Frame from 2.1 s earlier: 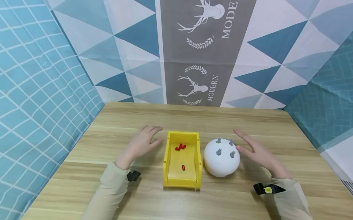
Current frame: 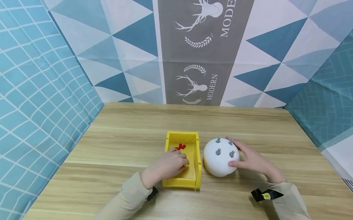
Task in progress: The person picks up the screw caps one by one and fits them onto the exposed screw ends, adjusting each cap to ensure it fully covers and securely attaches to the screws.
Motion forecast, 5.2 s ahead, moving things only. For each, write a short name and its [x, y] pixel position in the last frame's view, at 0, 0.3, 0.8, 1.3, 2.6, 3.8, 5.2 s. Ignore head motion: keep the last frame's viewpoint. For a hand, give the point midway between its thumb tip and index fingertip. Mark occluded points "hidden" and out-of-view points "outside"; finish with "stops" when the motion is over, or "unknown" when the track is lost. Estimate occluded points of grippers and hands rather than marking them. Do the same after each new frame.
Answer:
red screw cap: [184, 167] [184, 167] [184, 169] [183, 168] [183, 166] [187, 156] [204, 142]
left hand: [183, 168] [182, 168] [179, 167] [178, 166] [179, 165] [184, 154] [198, 140]

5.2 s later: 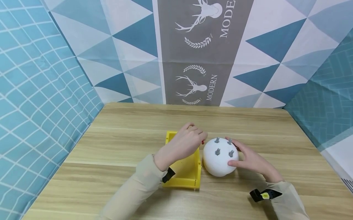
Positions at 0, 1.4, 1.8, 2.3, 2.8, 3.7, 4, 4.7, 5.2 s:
red screw cap: [204, 142] [219, 140] [222, 139] [224, 138] [228, 138] [231, 138] stops
left hand: [198, 140] [217, 140] [220, 138] [222, 138] [225, 139] [230, 138] stops

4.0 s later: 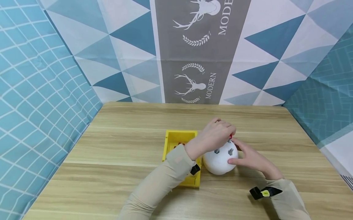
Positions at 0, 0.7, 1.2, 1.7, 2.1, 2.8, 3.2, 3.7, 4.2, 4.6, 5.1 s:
left hand: [230, 136] [231, 136] [231, 137] [229, 138] [230, 139] [223, 134] [210, 131] [197, 131] [185, 133] [184, 140] [183, 144]

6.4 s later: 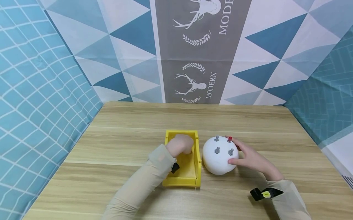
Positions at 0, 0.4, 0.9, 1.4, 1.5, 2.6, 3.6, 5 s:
red screw cap: hidden hidden hidden hidden hidden hidden [203, 133] [213, 134]
left hand: [184, 151] [184, 151] [184, 151] [185, 149] [186, 149] [188, 137] [202, 134] [212, 135]

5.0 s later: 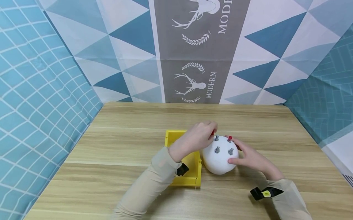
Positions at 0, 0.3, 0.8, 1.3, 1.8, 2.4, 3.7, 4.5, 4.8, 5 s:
left hand: [212, 134] [214, 134] [215, 134] [216, 135] [217, 136] [217, 137] [208, 135] [196, 142] [193, 141] [191, 142]

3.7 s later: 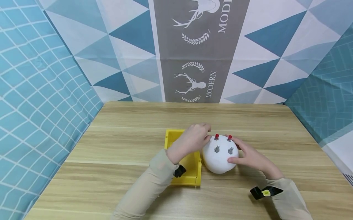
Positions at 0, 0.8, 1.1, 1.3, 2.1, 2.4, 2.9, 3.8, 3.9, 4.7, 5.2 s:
left hand: [207, 135] [196, 141] [193, 141] [191, 141] [182, 150] [181, 151] [181, 153] [181, 151] [181, 149] [187, 139] [192, 140]

